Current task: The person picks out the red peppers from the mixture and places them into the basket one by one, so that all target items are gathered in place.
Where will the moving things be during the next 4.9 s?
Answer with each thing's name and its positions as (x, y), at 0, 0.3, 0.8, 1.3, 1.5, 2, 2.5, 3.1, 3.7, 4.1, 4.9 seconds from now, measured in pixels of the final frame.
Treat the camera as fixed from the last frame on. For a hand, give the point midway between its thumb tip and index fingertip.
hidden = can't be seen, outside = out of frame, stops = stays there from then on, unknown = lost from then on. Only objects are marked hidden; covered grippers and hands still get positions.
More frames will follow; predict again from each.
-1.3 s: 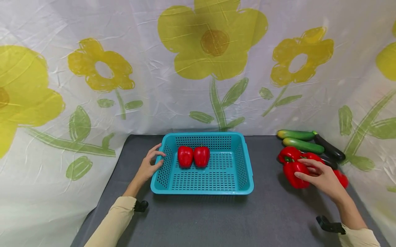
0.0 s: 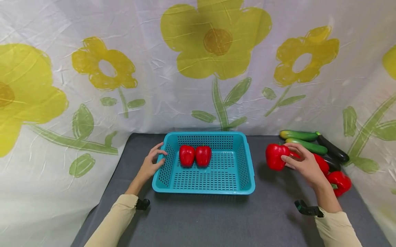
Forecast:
red bell pepper: (277, 156) (272, 153) (260, 146) (243, 144) (236, 144) (227, 145) (219, 146) (219, 149) (218, 150) (219, 152) (219, 154)
right hand: (275, 150) (271, 148) (257, 140) (238, 141) (232, 140) (223, 138) (216, 140) (214, 141) (213, 143) stops

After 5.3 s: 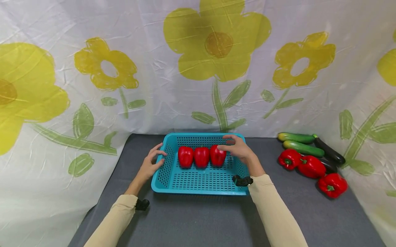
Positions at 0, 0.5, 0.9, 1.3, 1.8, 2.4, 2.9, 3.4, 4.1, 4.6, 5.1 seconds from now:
right hand: (214, 142) (219, 142) (226, 143) (239, 144) (260, 149) (287, 156) (293, 154) (292, 150) (302, 154) (299, 160) (300, 160)

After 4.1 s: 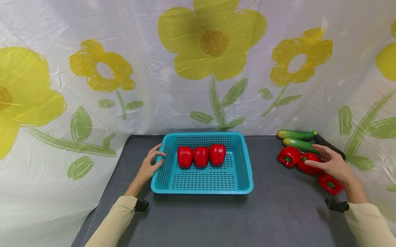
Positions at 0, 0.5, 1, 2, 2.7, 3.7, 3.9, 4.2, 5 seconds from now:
red bell pepper: (310, 163) (310, 163) (310, 163) (308, 153) (292, 148) (268, 144) (264, 143) (254, 143) (239, 144)
right hand: (301, 152) (299, 157) (300, 157) (301, 147) (286, 144) (265, 140) (261, 140) (253, 139) (237, 140)

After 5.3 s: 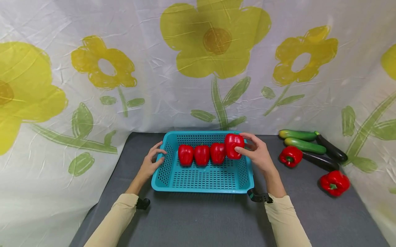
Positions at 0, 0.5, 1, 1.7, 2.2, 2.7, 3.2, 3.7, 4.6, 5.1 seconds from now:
red bell pepper: (234, 146) (226, 148) (217, 152) (206, 159) (197, 165) (190, 169) (185, 171) (183, 174) stops
right hand: (231, 141) (223, 142) (213, 146) (201, 152) (191, 158) (185, 162) (181, 164) (178, 166) (177, 167) (183, 159)

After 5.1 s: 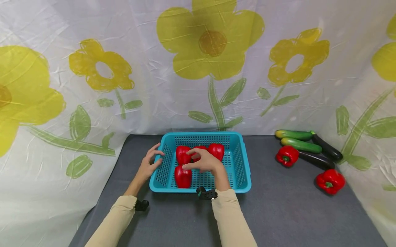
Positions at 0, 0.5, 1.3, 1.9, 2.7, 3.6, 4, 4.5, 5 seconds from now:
right hand: (181, 160) (191, 156) (200, 152) (219, 151) (258, 151) (285, 154) (282, 151) (278, 149) (277, 149)

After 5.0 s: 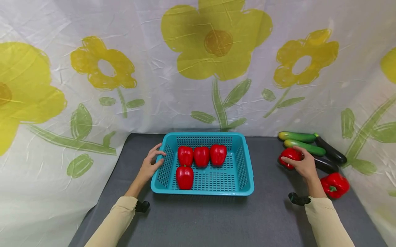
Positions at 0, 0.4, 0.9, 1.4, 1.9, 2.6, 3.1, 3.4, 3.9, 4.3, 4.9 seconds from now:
red bell pepper: (290, 158) (289, 159) (287, 159) (283, 160) (274, 159) (265, 157) (267, 152) (265, 150) (262, 151) (256, 153) (248, 151)
right hand: (280, 151) (280, 153) (279, 153) (274, 152) (267, 152) (261, 150) (261, 146) (257, 150) (254, 151) (250, 149) (241, 152)

